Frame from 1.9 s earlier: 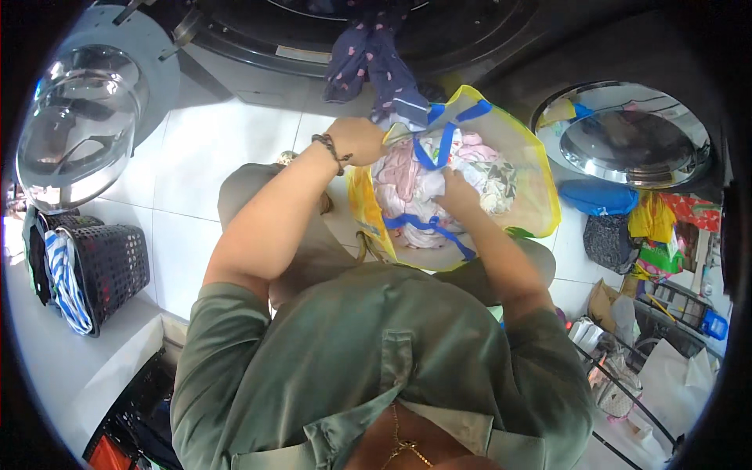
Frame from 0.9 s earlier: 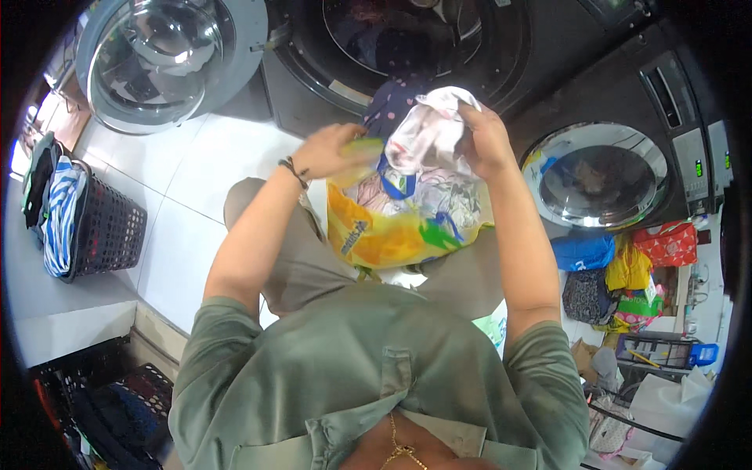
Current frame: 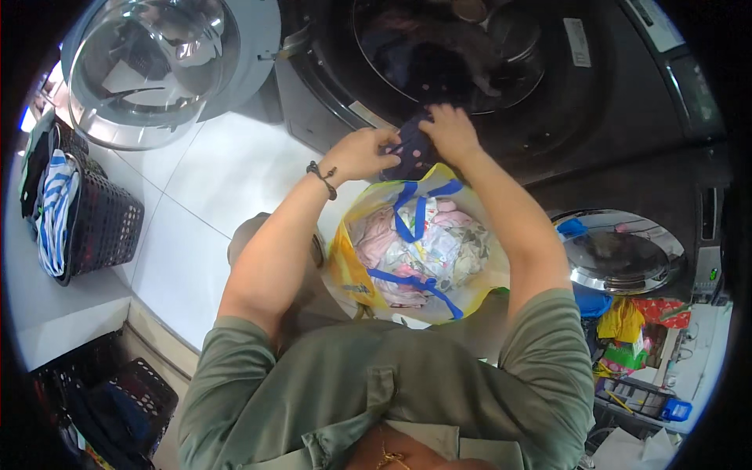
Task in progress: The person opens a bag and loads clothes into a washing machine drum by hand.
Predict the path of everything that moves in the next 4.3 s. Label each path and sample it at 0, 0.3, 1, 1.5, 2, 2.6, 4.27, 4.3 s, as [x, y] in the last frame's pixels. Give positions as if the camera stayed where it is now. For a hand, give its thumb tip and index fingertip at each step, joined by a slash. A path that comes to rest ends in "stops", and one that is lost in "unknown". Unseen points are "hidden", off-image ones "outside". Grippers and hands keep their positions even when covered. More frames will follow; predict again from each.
navy garment with pink dots: [414, 139] [508, 45] hidden hidden hidden hidden hidden hidden
white garment with colorful print: [435, 247] [435, 247] [426, 253] [401, 225] [436, 177] hidden hidden hidden
left hand: [395, 161]/[396, 140] [384, 162]/[386, 144] [406, 175]/[401, 170] [364, 96]/[345, 96] [423, 109]/[437, 132] [376, 86]/[382, 90] [347, 73]/[361, 77] [348, 74]/[363, 78]
right hand: [433, 132]/[425, 126] [477, 46]/[482, 43] [440, 264]/[443, 244] [398, 224]/[398, 205] [467, 129]/[459, 117] [395, 228]/[386, 213] [399, 210]/[398, 203] [384, 225]/[387, 217]

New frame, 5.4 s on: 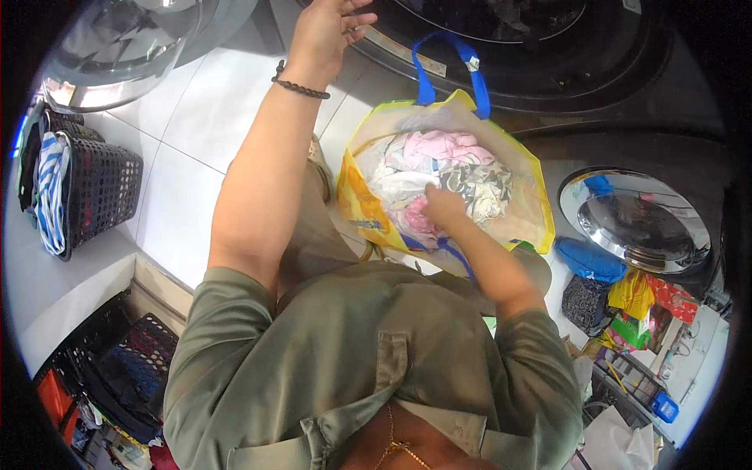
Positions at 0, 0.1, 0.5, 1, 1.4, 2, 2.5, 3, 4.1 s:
small white cloth with pink trim: hidden hidden hidden [416, 228] [508, 28] hidden hidden hidden hidden
white shirt with black print: [402, 186] [402, 186] [402, 186] [402, 186] [402, 186] [405, 198] [525, 71] [447, 41] hidden
gray and white patterned garment: [477, 188] [477, 188] [477, 188] [477, 188] [477, 188] [477, 188] [477, 188] [477, 188] [526, 163]
left hand: outside outside outside outside outside outside [445, 147]/[454, 102] outside [487, 158]/[513, 68]
right hand: [423, 210]/[430, 200] [424, 228]/[432, 219] [567, 26]/[558, 14] [421, 222]/[424, 214] [549, 36]/[528, 25] [409, 214]/[418, 202] [591, 54]/[591, 36] outside [615, 144]/[619, 147]

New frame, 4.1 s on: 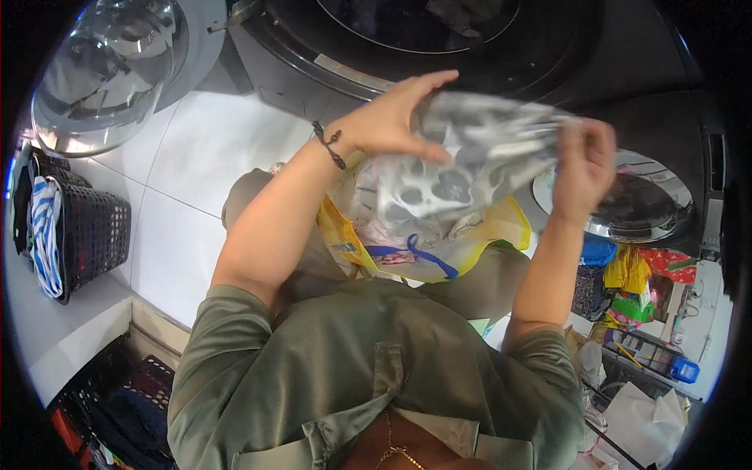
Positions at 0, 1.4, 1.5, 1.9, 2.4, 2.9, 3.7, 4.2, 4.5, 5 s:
gray and white patterned garment: [470, 159] [408, 26] [408, 26] [408, 26] [408, 26] [408, 26] [408, 26] [408, 26] [408, 26] hidden
small cream cloth: hidden [449, 216] [449, 216] [448, 217] [431, 46] hidden hidden hidden hidden hidden
cream garment: hidden [435, 194] [435, 194] [435, 194] [435, 194] [435, 187] [476, 7] hidden hidden hidden
light pink garment: [410, 163] [410, 163] [410, 163] [410, 163] [410, 163] [410, 163] [410, 163] [409, 166] [396, 136] [423, 27]
left hand: [442, 163]/[455, 74] [305, 29]/[316, 28] [315, 32]/[324, 29] [343, 41]/[349, 38] [328, 31]/[338, 28] [324, 34]/[332, 32] [293, 29]/[303, 28] [303, 27]/[312, 27] [296, 27]/[310, 24] [272, 31]/[288, 29]
right hand: [563, 122]/[568, 124] [428, 179]/[431, 170] [441, 199]/[446, 188] [450, 214]/[456, 206] [478, 54]/[463, 36] [428, 205]/[445, 186] [446, 41]/[435, 33] [428, 186]/[437, 173] [450, 75]/[435, 73] [386, 172]/[393, 163]

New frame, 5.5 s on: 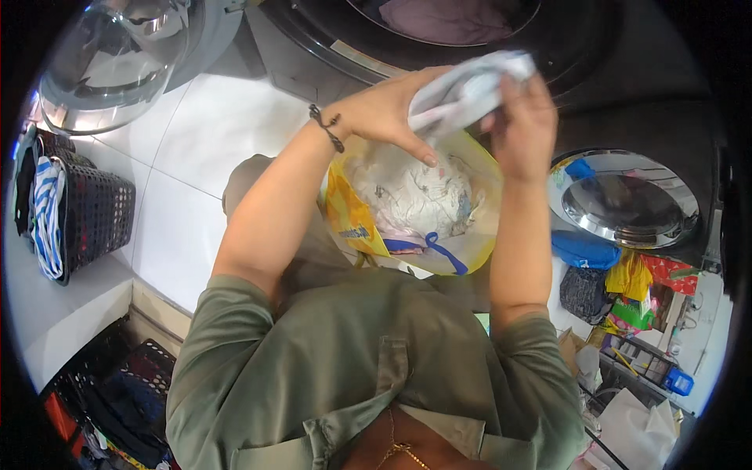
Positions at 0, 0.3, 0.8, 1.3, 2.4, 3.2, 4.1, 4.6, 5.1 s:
pale blue and white garment: [468, 94] [415, 96] [423, 15] [423, 15] [423, 15] hidden hidden hidden hidden
white garment: [423, 194] [423, 194] [423, 194] [422, 177] [420, 176] [454, 119] outside outside hidden
plain white garment: hidden hidden hidden hidden hidden [399, 208] [399, 208] [408, 181] [429, 79]
left hand: [432, 145]/[451, 80] [435, 71]/[438, 70] [364, 26]/[357, 28] [381, 36]/[376, 37] [333, 7]/[335, 6] [418, 68]/[409, 21] [310, 17]/[301, 22] [336, 20]/[340, 18] [409, 39]/[402, 19]
right hand: [501, 81]/[495, 74] [404, 118]/[430, 74] [431, 82]/[418, 77] [446, 185]/[444, 178] [403, 189]/[409, 178] [528, 49]/[517, 63] outside [416, 201]/[424, 179] [509, 17]/[496, 10]

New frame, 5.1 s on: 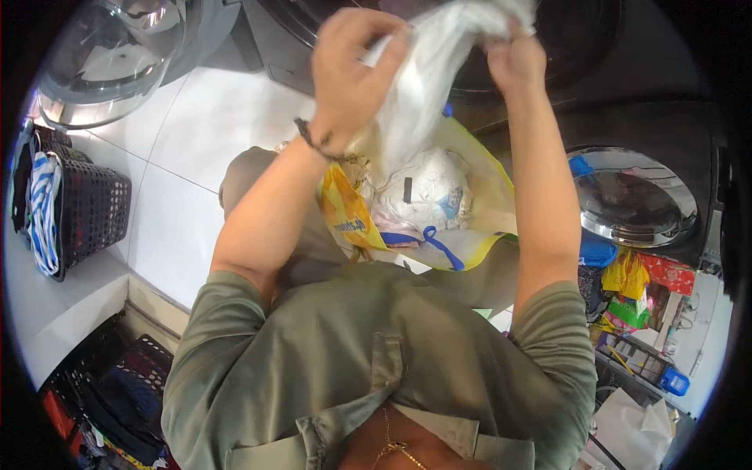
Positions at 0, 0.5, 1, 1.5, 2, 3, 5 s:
yellow tote bag with blue handles: [417, 200] [417, 200] [417, 200] [417, 200] [417, 200] [417, 200] [438, 185]
plain white garment: [429, 70] [438, 14] [438, 14] [438, 14] hidden hidden hidden
white garment with blue print and dark label: [425, 190] [411, 181] [427, 190] [434, 119] outside outside hidden
white floral garment: hidden hidden hidden hidden [389, 171] [447, 105] [425, 46]
pale pink satin garment: hidden hidden hidden hidden hidden [403, 215] [387, 211]
left hand: [409, 30]/[402, 11] [512, 387]/[582, 306] [467, 153]/[467, 92] [440, 91]/[444, 82] [317, 28]/[314, 22] [439, 116]/[424, 87] [396, 92]/[390, 76]
right hand: [510, 13]/[497, 6] [413, 190]/[423, 184] [454, 146]/[453, 150] [412, 155]/[425, 123] outside [477, 61]/[476, 39] [378, 204]/[388, 196]

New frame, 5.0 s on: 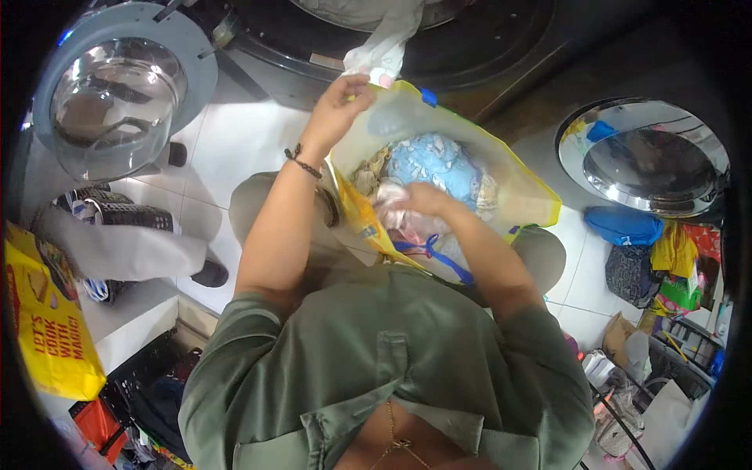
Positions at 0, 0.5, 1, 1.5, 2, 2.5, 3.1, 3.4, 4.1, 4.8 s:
yellow tote bag with blue handles: [432, 182] [444, 192] [444, 192] [444, 192] [484, 185] [495, 203] [495, 203] [441, 198] stops
pale pink satin garment: [405, 214] [427, 132] [414, 196] outside stops
small white cloth with yellow trim: hidden hidden hidden hidden [362, 192] [419, 128] outside hidden hidden hidden
yellow patterned garment: [369, 174] [369, 174] [369, 174] [369, 174] [369, 174] [369, 174] [369, 174] [376, 182] [440, 129] outside
left hand: [370, 97]/[366, 83] [403, 122]/[413, 113] [412, 211]/[420, 180] [404, 93]/[409, 86] [364, 185]/[358, 176] [396, 101]/[404, 86] outside [390, 188]/[385, 183] [418, 121]/[424, 106] [427, 156]/[426, 164]
right hand: [392, 208]/[404, 198] [472, 88]/[462, 89] [459, 115]/[455, 93] [513, 117]/[511, 101] [495, 146]/[493, 130] [434, 153]/[440, 113] [496, 119]/[492, 111] [521, 110]/[514, 113] [435, 165]/[435, 147] [506, 136]/[515, 125]

